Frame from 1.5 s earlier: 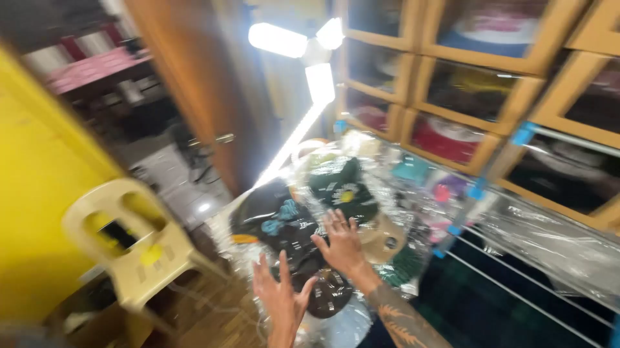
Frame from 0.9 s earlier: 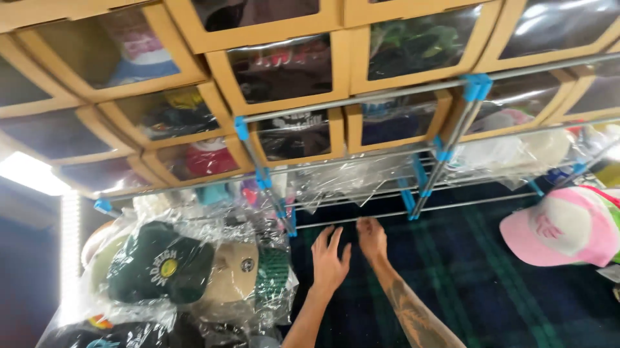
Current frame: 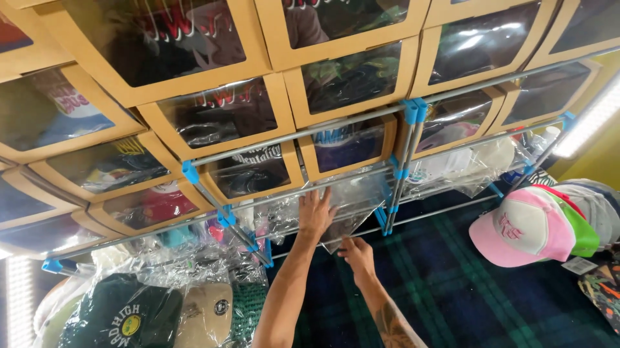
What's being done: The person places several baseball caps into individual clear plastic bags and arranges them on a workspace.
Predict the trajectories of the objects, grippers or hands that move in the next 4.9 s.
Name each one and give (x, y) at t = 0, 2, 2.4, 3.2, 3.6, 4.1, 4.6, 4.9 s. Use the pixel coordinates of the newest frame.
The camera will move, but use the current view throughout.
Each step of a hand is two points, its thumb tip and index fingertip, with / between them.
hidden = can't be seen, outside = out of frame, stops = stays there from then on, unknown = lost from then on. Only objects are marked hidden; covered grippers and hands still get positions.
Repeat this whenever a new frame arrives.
clear plastic bag: (347, 215) (390, 312) (390, 312) (370, 319) (363, 322) (360, 325) (366, 314) (380, 341)
left hand: (337, 207)/(329, 186) (326, 193)/(325, 187) (350, 249)/(349, 237) (322, 305)/(321, 301) (311, 305)/(314, 307) (300, 285)/(302, 294) (316, 280)/(315, 285) (317, 276)/(314, 283)

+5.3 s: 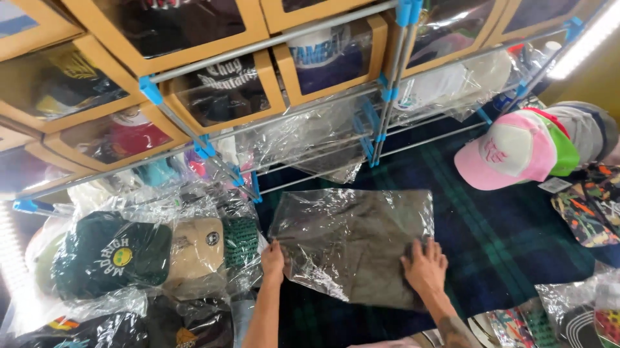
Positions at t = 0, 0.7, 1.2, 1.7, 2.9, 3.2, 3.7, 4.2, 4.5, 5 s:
camouflage cap with skull logo: (591, 205) (591, 205) (591, 205) (591, 205) outside outside (390, 259) (396, 298) (385, 346) (390, 337)
clear plastic bag: (354, 246) (330, 262) (332, 239) (332, 239) (332, 239) (332, 239) (326, 249) (323, 239) (331, 235) (330, 227)
left hand: (275, 240)/(285, 249) (356, 304)/(351, 297) (335, 291)/(317, 268) (338, 282)/(321, 262) (562, 220)/(554, 222) (507, 244)/(506, 245) (350, 331)/(341, 302) (337, 302)/(336, 309) (336, 285)/(335, 292) (329, 264)/(328, 275)
right hand: (402, 258)/(416, 239) (373, 237)/(379, 221) (380, 294)/(382, 270) (387, 287)/(388, 268) (579, 243)/(584, 245) (539, 268)/(543, 255) (425, 288)/(414, 272) (438, 309)/(425, 288) (422, 323)/(412, 315) (435, 316)/(432, 317)

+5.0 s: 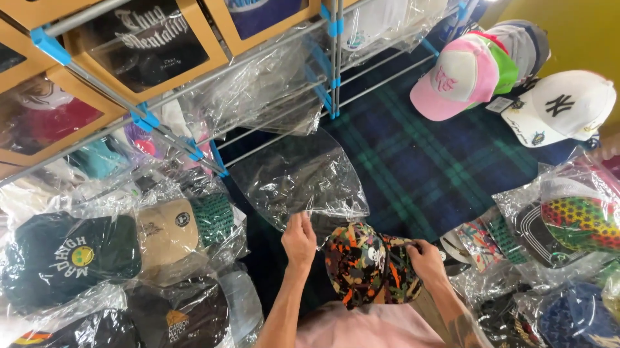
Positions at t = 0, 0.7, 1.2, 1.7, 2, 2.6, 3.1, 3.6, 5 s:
camouflage cap with skull logo: (370, 264) (365, 237) (357, 213) (350, 223) (331, 205) (328, 188) (334, 169) (330, 193) (311, 192)
clear plastic bag: (300, 182) (300, 182) (306, 182) (313, 202) (325, 191) (330, 185) (342, 191) (339, 203) (314, 200)
left hand: (305, 216)/(305, 228) (325, 229)/(325, 229) (325, 232)/(325, 237) (363, 201)/(345, 174) (380, 225)/(387, 219) (342, 243)/(328, 220) (330, 269)/(326, 253) (359, 265)/(351, 227) (338, 251)/(322, 220)
right hand: (410, 244)/(408, 247) (407, 229)/(402, 234) (396, 228)/(391, 235) (384, 230)/(382, 226) (384, 227)/(388, 223) (360, 220)/(351, 206) (369, 195)/(365, 189) (348, 226)/(351, 209) (342, 228)/(334, 229)

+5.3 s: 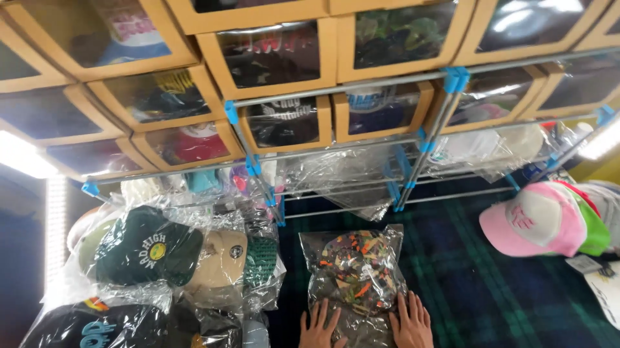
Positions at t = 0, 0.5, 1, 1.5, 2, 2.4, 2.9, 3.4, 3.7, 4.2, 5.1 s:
camouflage cap with skull logo: (358, 269) (353, 264) (350, 277) (357, 280) (344, 233) (353, 282) (350, 288) (351, 284) (350, 283) (351, 290) (354, 296)
clear plastic bag: (355, 282) (359, 287) (354, 307) (360, 297) (344, 238) (354, 287) (350, 292) (353, 290) (353, 290) (351, 296) (354, 301)
left hand: (350, 337)/(340, 306) (310, 297)/(314, 300) (313, 281)/(301, 255) (318, 282)/(303, 250) (306, 254)/(298, 259) (319, 330)/(311, 316) (316, 311)/(298, 295) (357, 304)/(338, 277) (358, 305)/(340, 277) (322, 300)/(303, 289) (307, 298)/(296, 285)
right hand: (386, 313)/(398, 290) (405, 287)/(406, 298) (412, 268)/(408, 256) (406, 269)/(406, 247) (411, 254)/(418, 261) (409, 335)/(406, 328) (408, 294)/(409, 291) (363, 289)/(381, 267) (364, 291)/(383, 268) (387, 295)/(392, 298) (391, 316)/(401, 307)

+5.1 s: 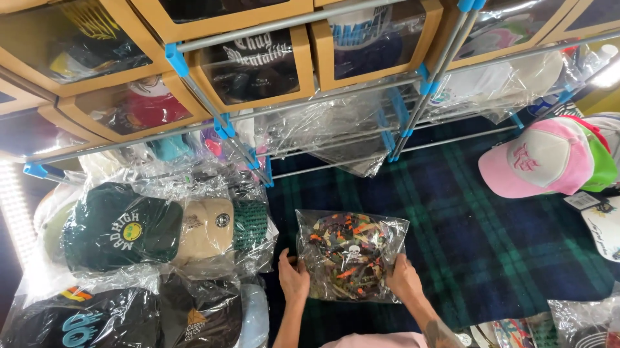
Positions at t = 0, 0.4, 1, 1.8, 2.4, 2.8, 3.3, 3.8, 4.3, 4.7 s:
camouflage cap with skull logo: (351, 253) (352, 254) (355, 257) (358, 268) (88, 221) (68, 226) (87, 222) (88, 224) (94, 223) (84, 222)
clear plastic bag: (351, 256) (353, 258) (355, 260) (358, 270) (90, 228) (65, 230) (84, 225) (85, 227) (91, 227) (90, 221)
left hand: (303, 258)/(291, 247) (349, 274)/(335, 248) (327, 269)/(298, 254) (332, 276)/(325, 273) (83, 284)/(85, 280) (85, 252)/(78, 275) (81, 227)/(30, 217) (96, 231)/(51, 222) (95, 228)/(42, 220) (149, 220)/(128, 208)
right hand: (388, 266)/(398, 257) (365, 262)/(388, 237) (379, 266)/(408, 254) (392, 273)/(399, 264) (149, 202)/(140, 171) (88, 248)/(76, 226) (104, 250)/(92, 227) (115, 254)/(102, 233) (110, 253)/(98, 231) (168, 234)/(162, 215)

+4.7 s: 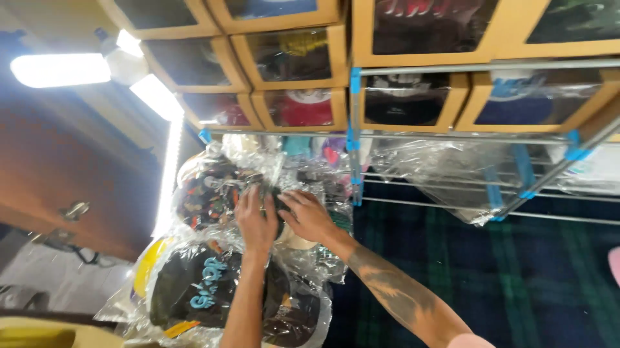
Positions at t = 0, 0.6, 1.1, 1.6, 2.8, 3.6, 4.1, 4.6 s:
clear plastic bag: hidden (466, 186) (462, 196) (451, 285) (417, 275) (421, 315) (423, 314) (447, 276)
left hand: (273, 195)/(261, 181) (470, 185)/(475, 167) (461, 157)/(461, 142) (468, 165)/(471, 141) (451, 295)/(447, 296) (460, 257)/(460, 255) (454, 254)/(454, 252) (391, 251)/(397, 252)
right hand: (281, 212)/(279, 195) (488, 215)/(479, 219) (467, 231)/(462, 244) (474, 344)/outside (444, 311)/(440, 310) (469, 291)/(468, 286) (468, 263)/(460, 263) (523, 267)/(515, 270)

